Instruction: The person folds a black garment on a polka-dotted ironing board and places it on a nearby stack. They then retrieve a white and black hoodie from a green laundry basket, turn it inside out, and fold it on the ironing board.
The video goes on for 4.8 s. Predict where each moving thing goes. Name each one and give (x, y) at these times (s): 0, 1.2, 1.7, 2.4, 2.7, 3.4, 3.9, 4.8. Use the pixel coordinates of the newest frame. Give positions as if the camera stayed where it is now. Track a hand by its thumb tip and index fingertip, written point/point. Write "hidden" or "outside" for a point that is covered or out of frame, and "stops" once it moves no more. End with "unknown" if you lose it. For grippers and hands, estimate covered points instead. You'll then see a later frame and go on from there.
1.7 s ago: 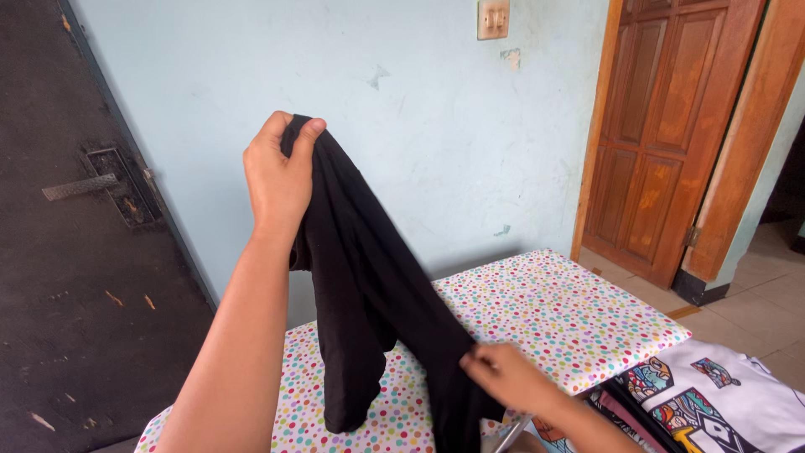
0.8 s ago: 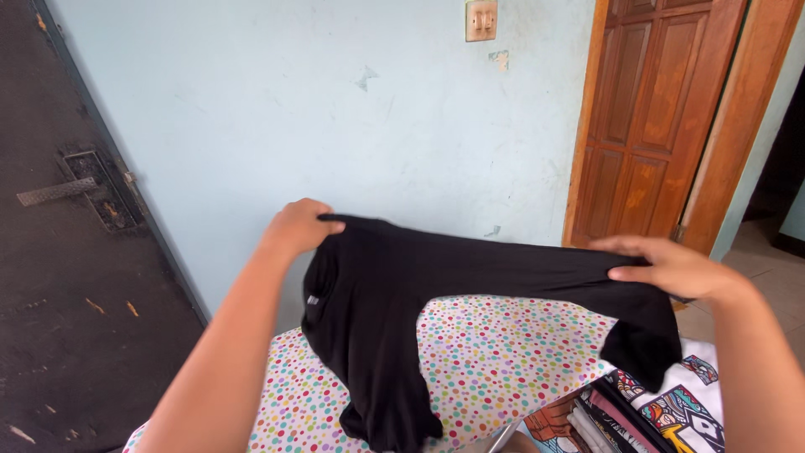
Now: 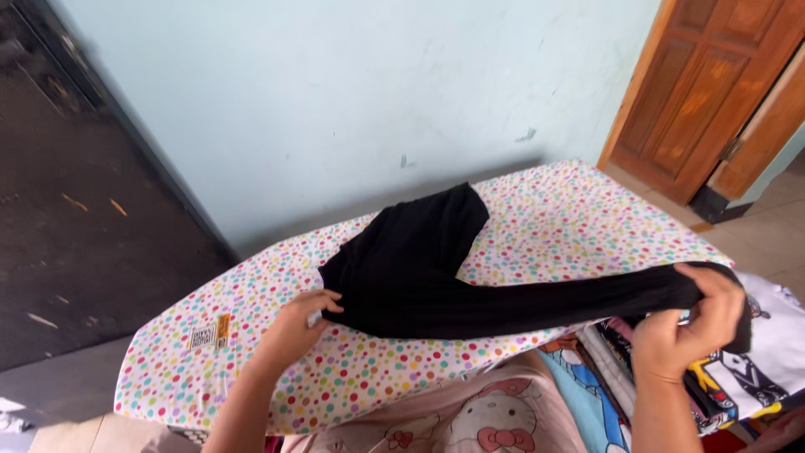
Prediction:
black long-sleeved top: (428, 277) (372, 234) (390, 317) (354, 311) (426, 275) (412, 294) (404, 312) (391, 304)
left hand: (330, 318)/(339, 301) (373, 257)/(369, 242) (319, 405)/(327, 377) (258, 344)/(262, 293) (299, 251)/(302, 202) (294, 378)/(321, 338) (321, 347)/(300, 315) (325, 331)/(306, 312)
right hand: (685, 281)/(681, 269) (442, 243)/(431, 215) (531, 320)/(497, 312) (509, 313)/(522, 295) (503, 207)/(491, 192) (536, 346)/(515, 341) (375, 256)/(373, 282) (332, 166)/(324, 168)

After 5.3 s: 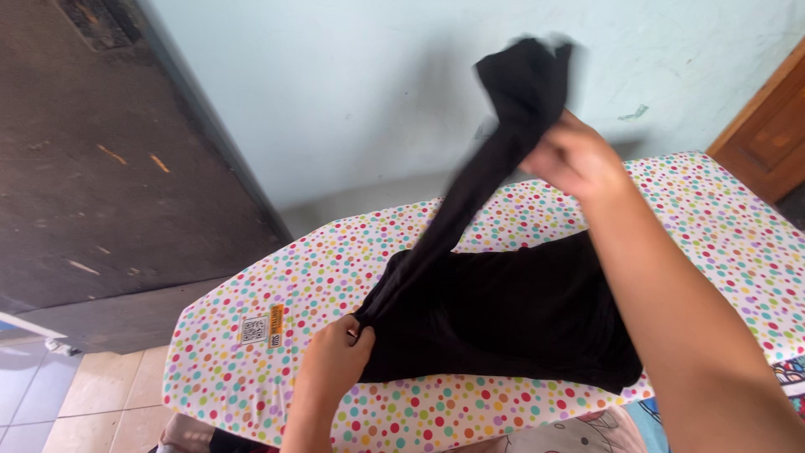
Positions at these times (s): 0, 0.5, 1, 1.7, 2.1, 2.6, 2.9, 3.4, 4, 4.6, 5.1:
black long-sleeved top: (491, 308) (517, 310) (524, 311) (526, 317) (462, 328) (541, 318) (559, 325) (587, 319) (549, 317) (553, 339) (605, 345)
left hand: (371, 326)/(359, 341) (377, 334)/(359, 319) (386, 334)/(374, 319) (416, 260)/(402, 258) (329, 269)/(330, 259) (503, 196)/(514, 201) (550, 286)/(529, 239) (560, 349)/(530, 256) (533, 404)/(492, 279) (485, 330)/(446, 300) (500, 321)/(508, 316)
right hand: (540, 128)/(525, 108) (673, 277)/(661, 265) (663, 259)/(665, 259) (385, 367)/(389, 312) (337, 402)/(331, 347) (572, 363)/(593, 327) (642, 334)/(621, 340) (645, 323)/(664, 319) (555, 236)/(569, 241) (498, 301)/(497, 264) (611, 365)/(504, 360)

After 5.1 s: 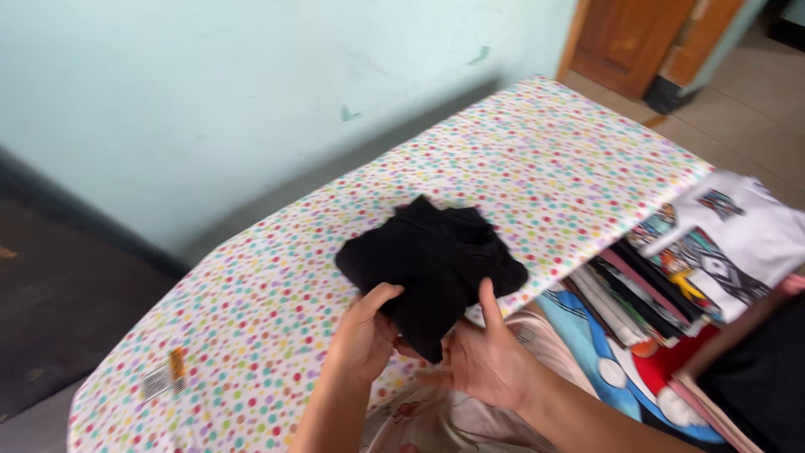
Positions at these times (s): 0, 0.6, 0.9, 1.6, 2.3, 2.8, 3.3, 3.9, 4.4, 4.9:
black long-sleeved top: (431, 267) (737, 233) (759, 215) (759, 218) (681, 247) hidden hidden hidden hidden hidden
left hand: (390, 283)/(400, 276) (623, 225)/(630, 230) (689, 216)/(668, 223) (607, 232)/(623, 244) (446, 377)/(453, 365) outside outside outside outside outside
right hand: (485, 285)/(404, 315) (743, 239)/(706, 229) (765, 228)/(757, 227) (663, 220)/(676, 197) (427, 303)/(415, 297) outside (224, 432)/(220, 426) (265, 436)/(264, 431) (265, 451)/(263, 442) (284, 417)/(281, 409)

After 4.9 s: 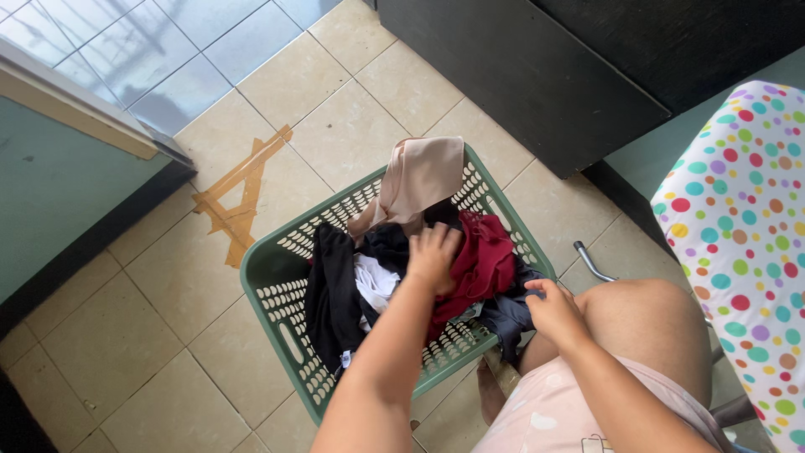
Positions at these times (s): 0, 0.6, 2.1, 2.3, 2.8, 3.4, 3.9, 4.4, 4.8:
white and black hoodie: (358, 279) (358, 279) (358, 279) (358, 279) (358, 279) (374, 281) (470, 246) (470, 254) (438, 279)
maroon garment: (478, 262) (455, 258) (382, 323) (396, 295) (450, 325) (419, 342) stops
dark blue-gray garment: (509, 315) (456, 310) (395, 358) (439, 333) (499, 361) (501, 339) (487, 339) (475, 338) (475, 338)
off-white garment with straps: hidden hidden (428, 274) (456, 279) (471, 272) (496, 252) hidden hidden hidden
left hand: (448, 283)/(455, 230) (397, 299)/(396, 272) (394, 333)/(399, 323) (427, 319)/(451, 296) (438, 290)/(439, 279) (389, 292)/(377, 274) (486, 297)/(492, 263) (395, 237)/(382, 227) (429, 361)/(406, 289)
right hand: (532, 299)/(530, 285) (540, 297)/(537, 281) (516, 295)/(515, 285) (491, 293)/(493, 291) (496, 296)/(482, 275) (496, 283)/(514, 251) (492, 312)/(498, 263) (522, 279)/(525, 259) (523, 266)/(495, 270)

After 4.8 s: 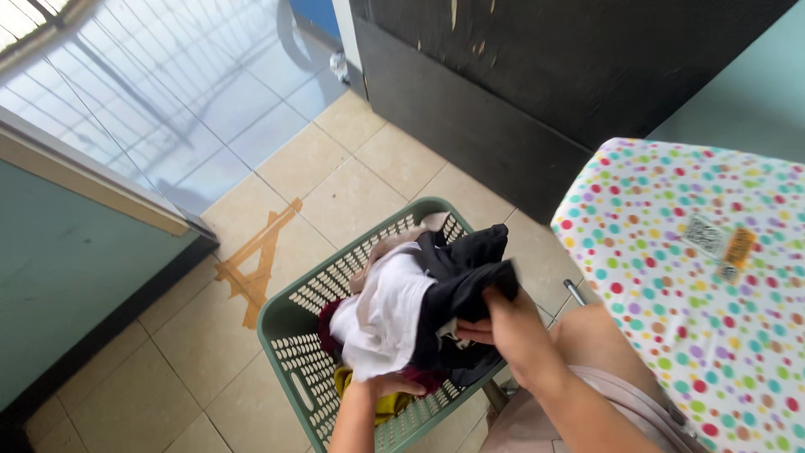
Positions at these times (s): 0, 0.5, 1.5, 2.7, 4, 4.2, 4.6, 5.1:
white and black hoodie: (421, 302) (387, 305) outside outside outside outside outside outside
left hand: (425, 381)/(402, 319) (493, 292)/(425, 218) outside outside outside outside outside/(789, 140) (801, 123)/(776, 81)
right hand: (482, 283)/(464, 290) (551, 303)/(525, 263) outside outside outside outside outside outside

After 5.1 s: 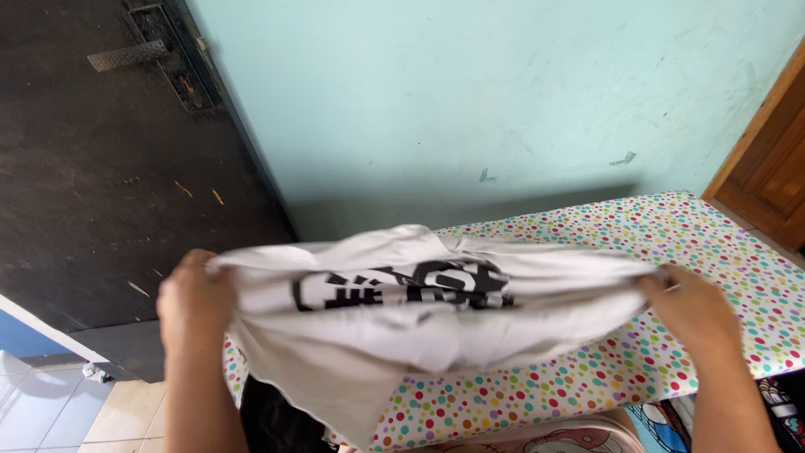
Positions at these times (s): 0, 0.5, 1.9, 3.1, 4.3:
white and black hoodie: (402, 308) (407, 335) (448, 341) (425, 345) (445, 344)
left hand: (225, 271)/(210, 261) (500, 325)/(487, 286) (422, 252)/(420, 255) (461, 283)/(390, 251) (320, 262)/(325, 233)
right hand: (645, 281)/(661, 269) (505, 315)/(504, 286) (524, 262)/(527, 265) (467, 314)/(460, 297) (562, 285)/(607, 276)

